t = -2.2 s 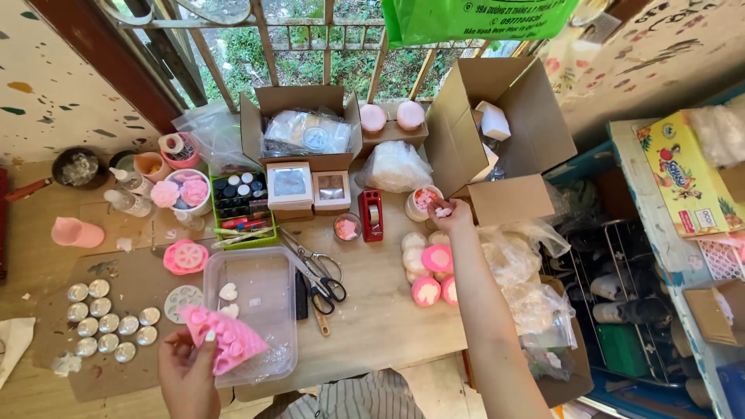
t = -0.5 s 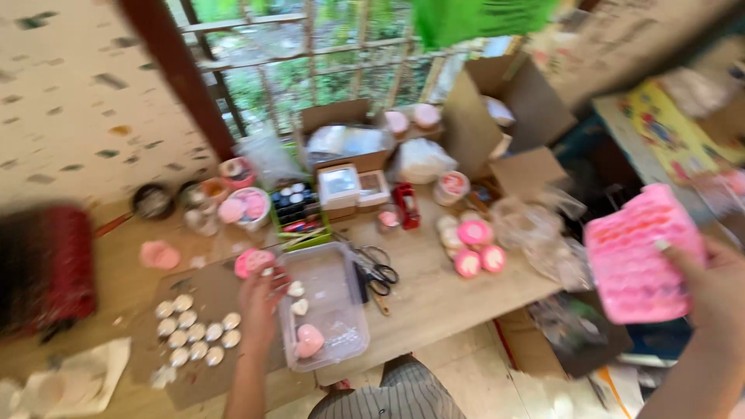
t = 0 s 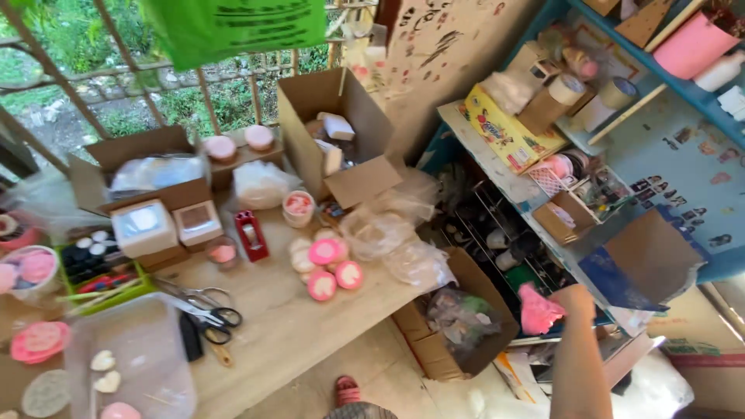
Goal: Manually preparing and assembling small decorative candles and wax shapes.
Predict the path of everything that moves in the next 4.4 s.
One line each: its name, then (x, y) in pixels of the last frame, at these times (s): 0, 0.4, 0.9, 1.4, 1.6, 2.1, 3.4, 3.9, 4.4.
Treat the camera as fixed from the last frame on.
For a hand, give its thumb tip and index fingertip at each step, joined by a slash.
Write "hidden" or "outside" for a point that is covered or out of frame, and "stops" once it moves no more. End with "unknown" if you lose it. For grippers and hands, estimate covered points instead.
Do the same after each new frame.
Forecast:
pink silicone heart mold: (539, 311) (556, 296) (440, 266) (336, 241) (323, 251) (304, 242) (311, 246) (322, 248) (322, 248)
right hand: (558, 299)/(574, 294) (553, 281)/(564, 274) (467, 251)/(453, 251) (358, 257)/(366, 248) (317, 264)/(317, 274) (305, 247)/(301, 272) (299, 258)/(298, 275) (316, 264)/(314, 265) (330, 250)/(327, 263)

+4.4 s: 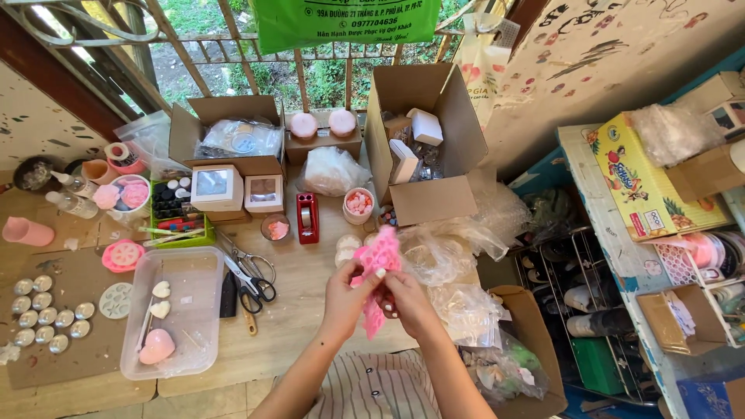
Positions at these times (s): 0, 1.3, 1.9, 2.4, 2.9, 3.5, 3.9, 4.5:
pink silicone heart mold: (377, 268) (374, 263) (358, 273) (357, 278) (348, 273) (346, 295) (345, 288) (352, 296)
handful of small orange wax hearts: (388, 306) (389, 298) (390, 296) (388, 296) (373, 300) (382, 306) (375, 296) (369, 312)
left hand: (378, 274)/(374, 272) (360, 265)/(366, 264) (351, 266)/(352, 265) (353, 279)/(357, 275) (364, 278)/(347, 268) (347, 278)/(348, 270) (350, 291)/(348, 274) (360, 301)/(350, 293)
right hand: (384, 272)/(377, 284) (384, 261)/(380, 282) (382, 267)/(372, 287) (379, 270)/(372, 287) (369, 271)/(367, 287) (373, 274)/(376, 293) (370, 267)/(367, 285) (361, 284)/(361, 299)

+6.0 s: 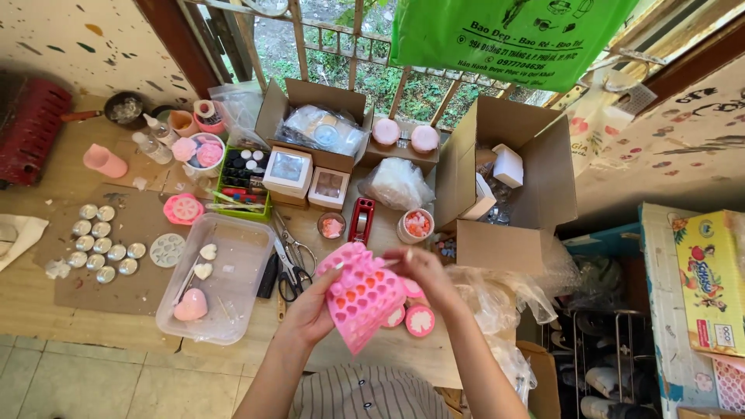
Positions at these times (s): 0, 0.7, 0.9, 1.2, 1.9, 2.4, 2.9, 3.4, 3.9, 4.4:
pink silicone heart mold: (362, 294) (410, 295) (463, 297) (606, 338) (652, 382) (671, 383) (661, 388) (652, 379) (655, 375) (647, 368)
left hand: (339, 270)/(353, 262) (382, 283)/(393, 279) (448, 286)/(452, 280) (589, 367)/(594, 360) (652, 374)/(641, 373) (681, 395)/(660, 386) (655, 378)/(642, 375) (646, 370)/(641, 371) (670, 397)/(665, 373) (661, 381)/(653, 367)
right hand: (405, 257)/(393, 253) (444, 294)/(449, 282) (502, 321)/(519, 319) (589, 355)/(561, 350) (661, 394)/(642, 392) (666, 385)/(641, 392) (660, 389)/(638, 390) (660, 389)/(639, 393) (649, 385)/(636, 395) (666, 384)/(640, 391)

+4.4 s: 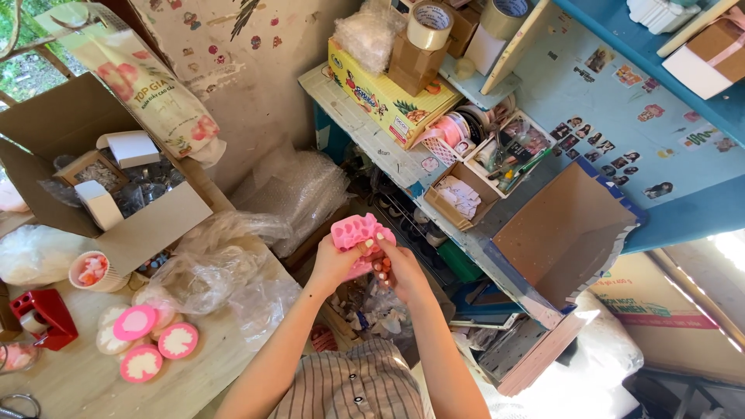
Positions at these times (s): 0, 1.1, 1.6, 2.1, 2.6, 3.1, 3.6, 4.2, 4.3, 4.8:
pink silicone heart mold: (360, 239) (354, 251) (357, 246) (335, 255) (172, 365) outside outside (332, 281) (382, 276) (412, 304)
handful of small orange wax hearts: (383, 269) (382, 275) (386, 270) (375, 268) (362, 279) (182, 276) hidden hidden hidden hidden
left hand: (368, 242)/(364, 234) (364, 245)/(362, 239) (373, 252)/(373, 245) (334, 241)/(333, 238) (155, 353)/(165, 338) outside outside (282, 276)/(290, 272) (294, 279)/(291, 280) (304, 287)/(304, 290)
right hand: (382, 238)/(373, 258) (375, 248)/(366, 264) (386, 241)/(378, 262) (387, 250)/(368, 256) (359, 258)/(358, 267) (182, 263)/(175, 268) (173, 260)/(168, 266) (351, 287)/(353, 272) (393, 283)/(394, 277) (429, 283)/(428, 285)

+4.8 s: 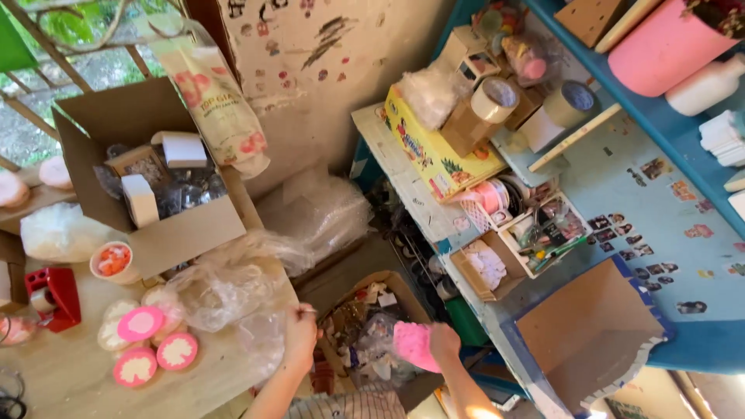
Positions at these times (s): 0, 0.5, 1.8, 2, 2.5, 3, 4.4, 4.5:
pink silicone heart mold: (417, 346) (436, 324) (420, 315) (403, 299) (371, 281) (357, 275) (356, 285) (336, 283)
left hand: (314, 309)/(313, 311) (358, 307)/(348, 296) (404, 330)/(423, 298) (389, 286)/(403, 274) (349, 278)/(375, 270) (331, 270)/(357, 258) (331, 284)/(351, 272) (301, 272)/(331, 261)
right hand: (438, 329)/(436, 330) (446, 322)/(445, 312) (420, 288)/(411, 260) (421, 265)/(427, 243) (366, 353)/(376, 318) (368, 344)/(369, 319) (360, 333)/(358, 299) (387, 307)/(384, 281)

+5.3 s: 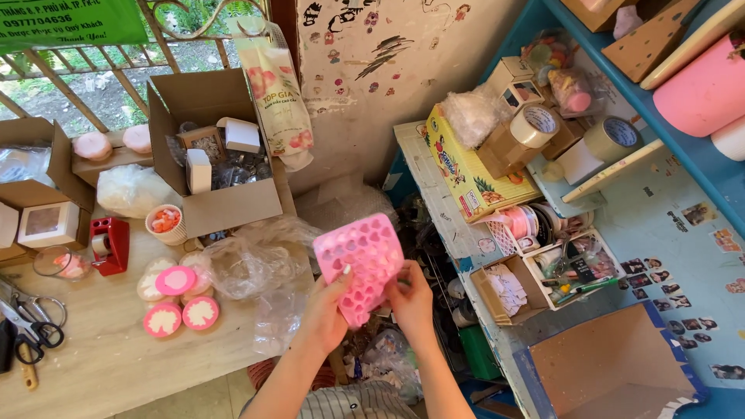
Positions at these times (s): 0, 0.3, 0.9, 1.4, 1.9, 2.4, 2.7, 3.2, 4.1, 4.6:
pink silicone heart mold: (361, 265) (350, 272) (360, 274) (355, 276) (346, 248) (356, 242) (343, 242) (355, 248) (356, 248) (362, 254)
left hand: (347, 272)/(354, 260) (326, 261)/(336, 251) (340, 271)/(350, 259) (335, 265)/(345, 253) (322, 245)/(333, 233) (334, 246)/(339, 231) (326, 244)/(332, 230) (332, 250)/(336, 236) (346, 258)/(343, 240) (345, 256)/(346, 243)
right hand: (390, 281)/(394, 272) (404, 291)/(388, 271) (379, 293)/(379, 277) (391, 300)/(379, 272) (393, 288)/(378, 269) (371, 272)/(379, 264) (372, 280)/(372, 269) (357, 287)/(363, 278) (373, 302)/(380, 294) (375, 312)/(365, 302)

